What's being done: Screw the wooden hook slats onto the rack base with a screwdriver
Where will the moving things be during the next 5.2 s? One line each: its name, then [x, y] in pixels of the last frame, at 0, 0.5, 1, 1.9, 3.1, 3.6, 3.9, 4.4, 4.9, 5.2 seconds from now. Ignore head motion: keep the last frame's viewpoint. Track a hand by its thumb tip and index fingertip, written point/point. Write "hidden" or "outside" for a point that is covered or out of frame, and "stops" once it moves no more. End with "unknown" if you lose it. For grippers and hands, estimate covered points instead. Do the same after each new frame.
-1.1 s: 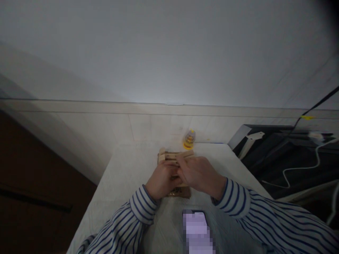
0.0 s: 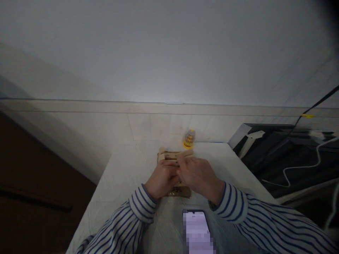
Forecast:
right hand: [179, 167]/[179, 163] [179, 173]/[179, 168] [181, 172]/[182, 171] [182, 173]/[182, 171] [183, 172]/[184, 171] stops

